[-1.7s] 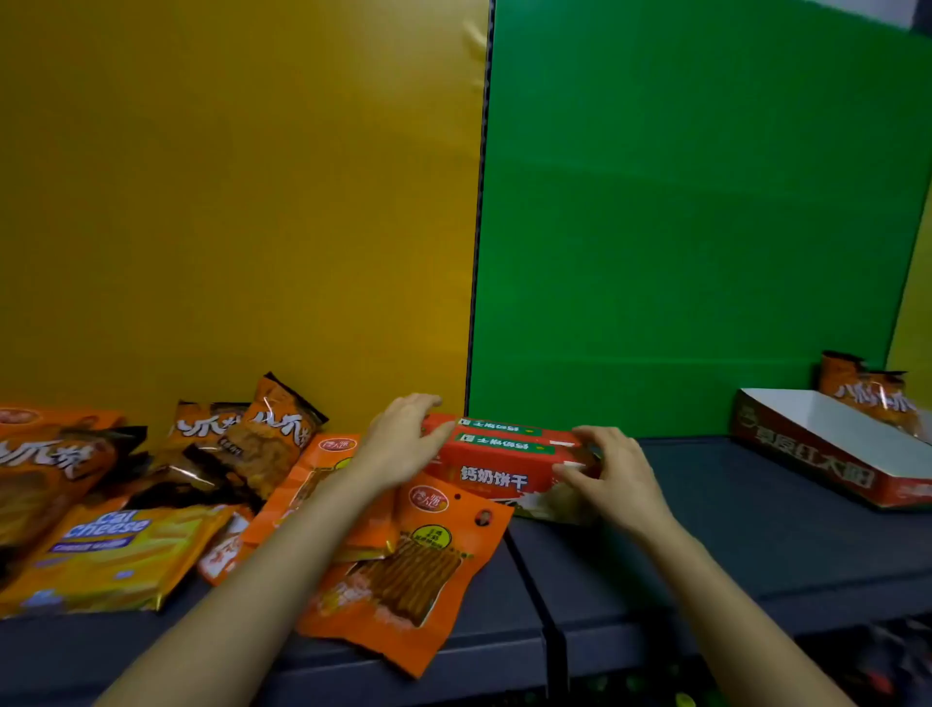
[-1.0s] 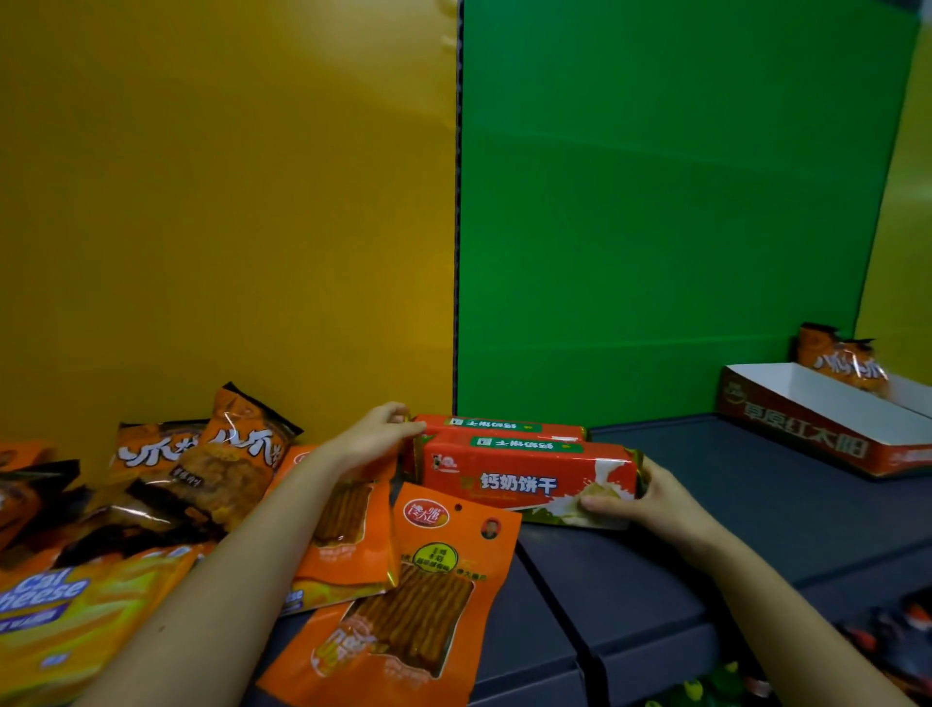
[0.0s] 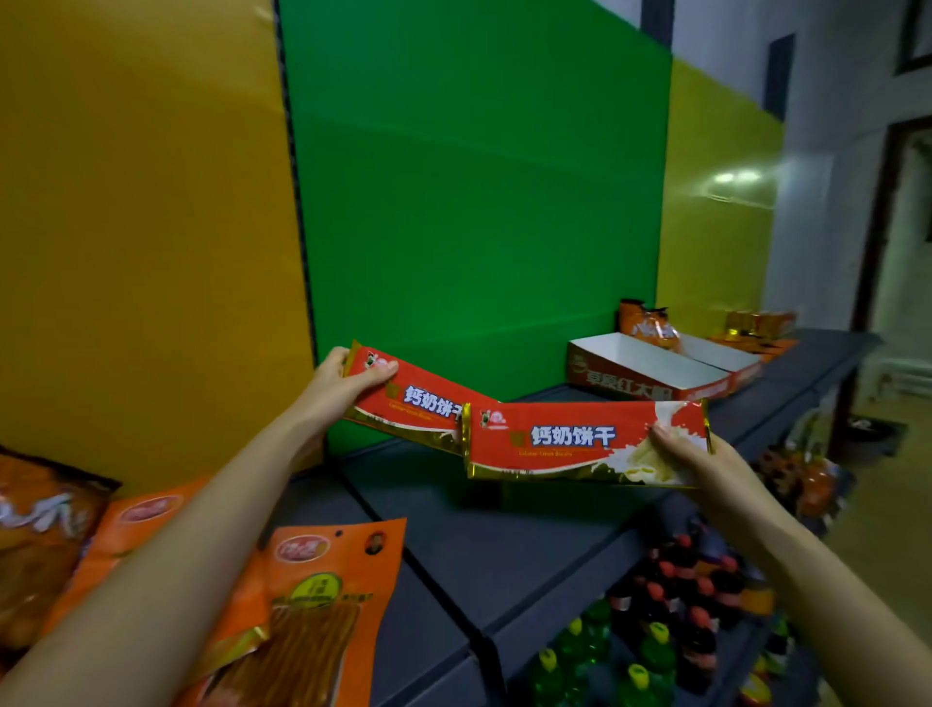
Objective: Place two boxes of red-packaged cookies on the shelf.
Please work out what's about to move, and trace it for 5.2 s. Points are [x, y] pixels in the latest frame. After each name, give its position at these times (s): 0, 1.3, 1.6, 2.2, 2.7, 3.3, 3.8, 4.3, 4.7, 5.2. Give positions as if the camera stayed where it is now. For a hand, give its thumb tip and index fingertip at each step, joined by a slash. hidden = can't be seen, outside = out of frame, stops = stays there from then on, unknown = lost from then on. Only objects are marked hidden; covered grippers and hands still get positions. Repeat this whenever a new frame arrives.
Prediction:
red biscuit pack: [585, 443] outside outside outside outside [880, 313] [829, 323] [797, 332] [792, 332] [786, 333]
red biscuit pack: [419, 404] [905, 347] [905, 329] [890, 319] [842, 316] [804, 312] [787, 318] [779, 318] stops
left hand: [396, 362]/[375, 359] [900, 320]/[868, 323] [905, 304]/[874, 306] [904, 298]/[879, 302] [865, 297]/[834, 302] [827, 299]/[805, 301] [806, 315]/[798, 311] [793, 308]/[790, 315] [792, 305]/[771, 317] [805, 306]/[795, 309]
right hand: [649, 435]/[632, 425] outside outside outside outside [925, 302]/[881, 308] [867, 305]/[836, 310] [831, 318]/[813, 308] [825, 308]/[806, 309] [834, 299]/[819, 290]

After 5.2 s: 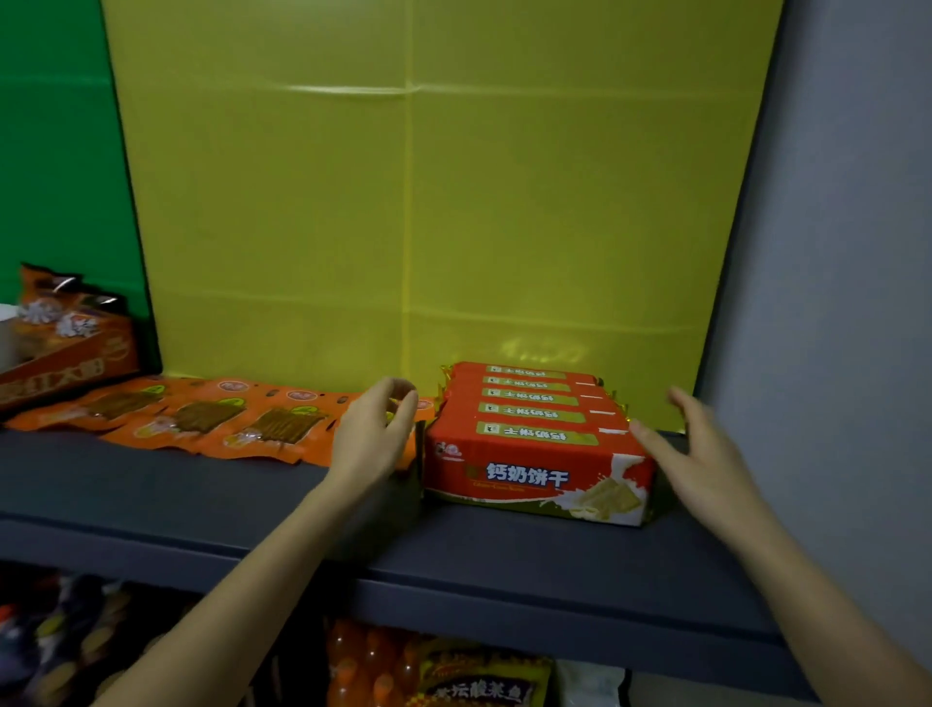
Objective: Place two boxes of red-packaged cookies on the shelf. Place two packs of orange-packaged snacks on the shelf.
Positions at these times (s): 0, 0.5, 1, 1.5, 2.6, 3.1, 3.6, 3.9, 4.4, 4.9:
left hand: [415, 389]/[416, 391] [77, 488]/[57, 518] outside outside outside outside outside outside outside outside
right hand: [626, 418]/[663, 378] [202, 503]/[196, 466] outside outside outside outside outside outside outside outside

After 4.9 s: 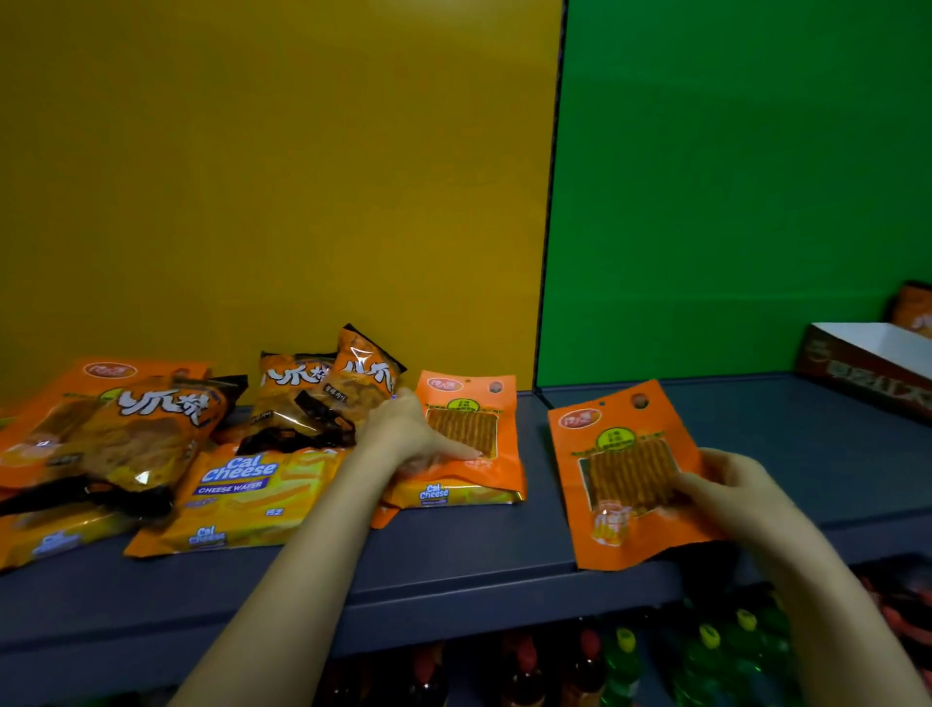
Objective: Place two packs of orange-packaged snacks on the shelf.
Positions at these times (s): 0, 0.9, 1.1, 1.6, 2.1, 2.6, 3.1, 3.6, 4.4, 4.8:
orange snack stick packet: [632, 474] [730, 458] [878, 481] outside outside outside outside outside outside outside
orange snack stick packet: [465, 433] [541, 377] [654, 387] outside outside outside outside outside outside outside
left hand: [479, 452]/[403, 399] [530, 391]/[527, 388] [639, 394]/[641, 391] outside outside outside outside outside outside outside
right hand: [660, 477]/[655, 480] [767, 488]/[767, 493] [924, 513]/[909, 510] outside outside outside outside outside outside outside

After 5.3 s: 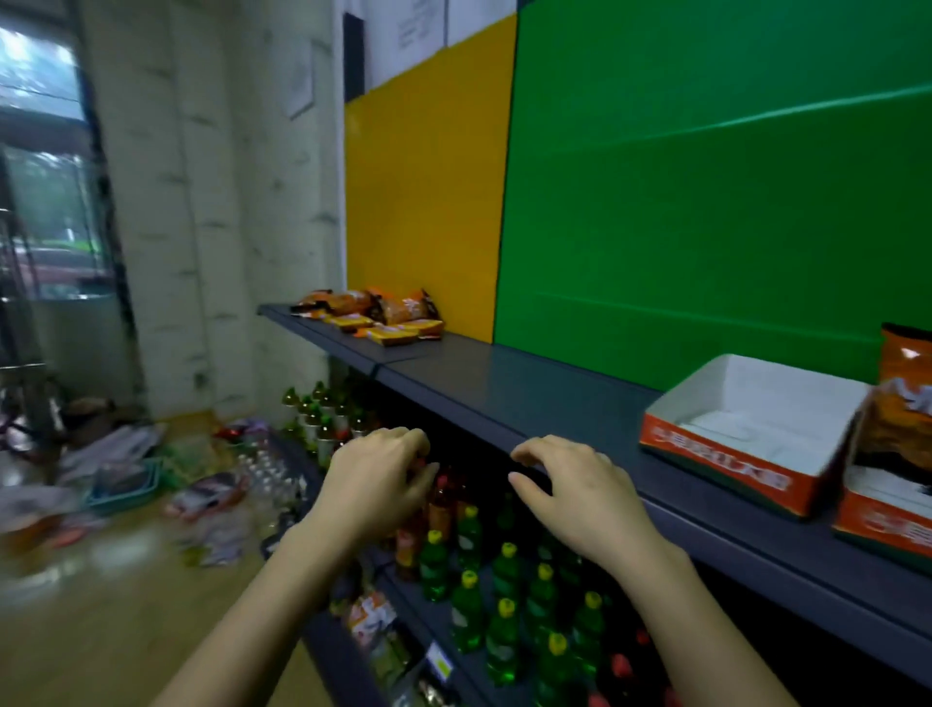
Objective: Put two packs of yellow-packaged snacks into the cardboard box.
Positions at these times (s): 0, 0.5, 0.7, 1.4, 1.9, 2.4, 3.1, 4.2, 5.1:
yellow Cal Cheese wafer pack: [390, 335] [390, 335] [390, 335] [390, 335] [390, 335] [390, 335] [390, 336] [406, 341] [396, 448]
yellow Cal Cheese wafer pack: [422, 327] [422, 327] [422, 327] [422, 327] [422, 327] [422, 327] [422, 326] [413, 310] [465, 387]
left hand: [445, 454]/[430, 444] [305, 404]/[295, 409] [302, 378]/[295, 379] [314, 339]/[312, 339] [341, 318]/[345, 319] [391, 311]/[399, 314] [413, 320]/[414, 313] [404, 301]/[406, 301] [448, 365]/[447, 364]
right hand: [505, 459]/[504, 436] [353, 394]/[360, 383] [334, 372]/[340, 366] [344, 338]/[351, 335] [381, 326]/[400, 325] [380, 325]/[413, 329] [377, 327]/[416, 332] [406, 331]/[421, 341] [394, 427]/[416, 453]

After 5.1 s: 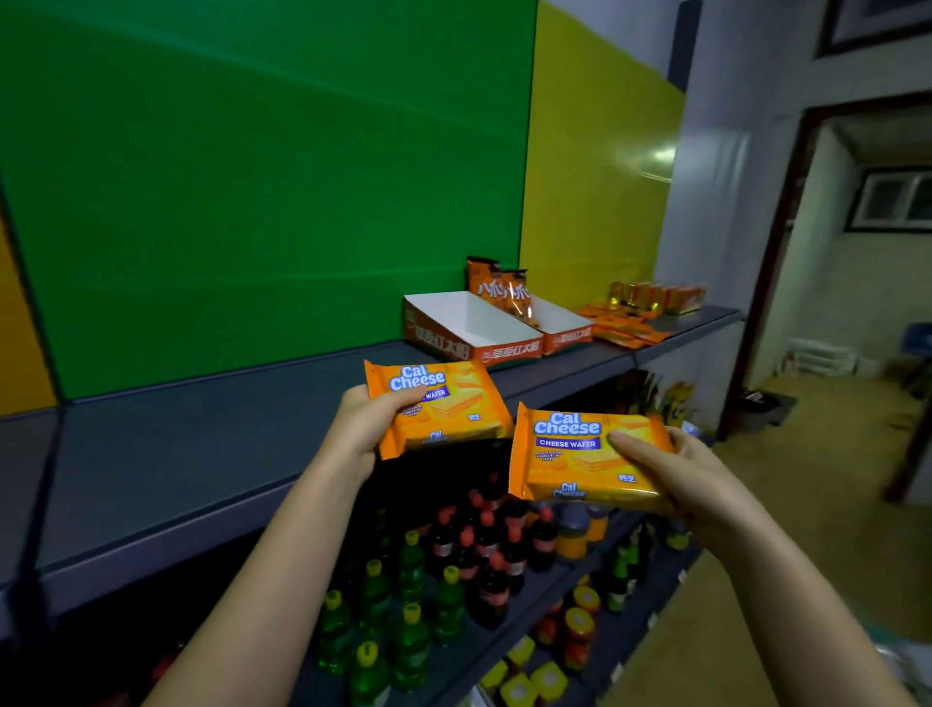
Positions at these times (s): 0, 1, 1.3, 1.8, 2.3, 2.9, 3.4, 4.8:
yellow Cal Cheese wafer pack: [590, 456] [568, 323] [543, 308] [507, 300] [496, 291] [477, 297] [456, 314] [449, 310]
yellow Cal Cheese wafer pack: [437, 404] [482, 295] [462, 298] [443, 306] [440, 306] [419, 314] [431, 297] hidden
left hand: [431, 387]/[422, 389] [482, 288]/[479, 284] [464, 291]/[459, 283] [450, 302]/[441, 294] [448, 302]/[435, 289] [426, 297]/[417, 293] [409, 295]/[409, 291] [362, 340]/[345, 349]
right hand: [609, 428]/[627, 426] [577, 305]/[581, 302] [552, 291]/[552, 286] [514, 288]/[518, 278] [502, 279]/[508, 269] [483, 288]/[485, 272] [463, 308]/[465, 293] [418, 335]/[394, 325]

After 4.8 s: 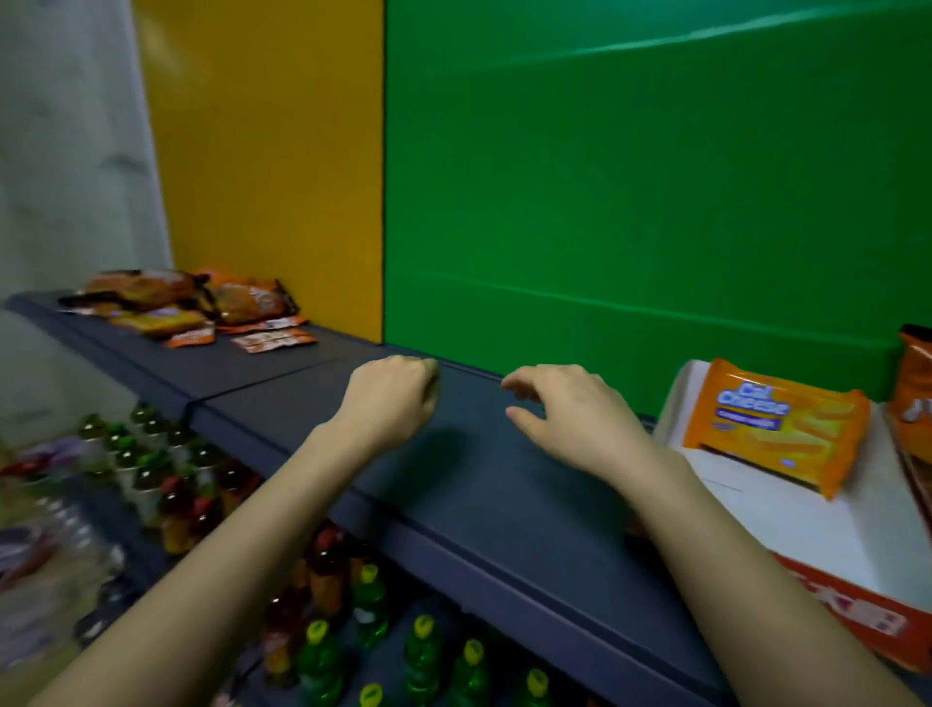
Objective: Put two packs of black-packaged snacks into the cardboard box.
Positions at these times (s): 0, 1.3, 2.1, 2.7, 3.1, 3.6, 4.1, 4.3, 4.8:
black and orange snack bag: [143, 287] [143, 287] [143, 287] [149, 288] [132, 252] [186, 274] [254, 405] [303, 466] [830, 654]
black and orange snack bag: [250, 300] [250, 300] [250, 300] [241, 300] [231, 273] [233, 305] [195, 575] outside hidden
left hand: [436, 371]/[428, 375] [69, 326]/[70, 327] [160, 271]/[151, 277] [166, 281]/[177, 276] [155, 249]/[161, 236] [199, 271]/[241, 256] [248, 409]/[332, 373] [269, 476]/[409, 428] outside
right hand: [503, 401]/[495, 373] [175, 327]/[191, 322] [244, 289]/[265, 312] [236, 289]/[243, 300] [230, 261]/[237, 264] [240, 286]/[252, 285] [228, 499]/[272, 512] [276, 661]/[326, 690] unknown

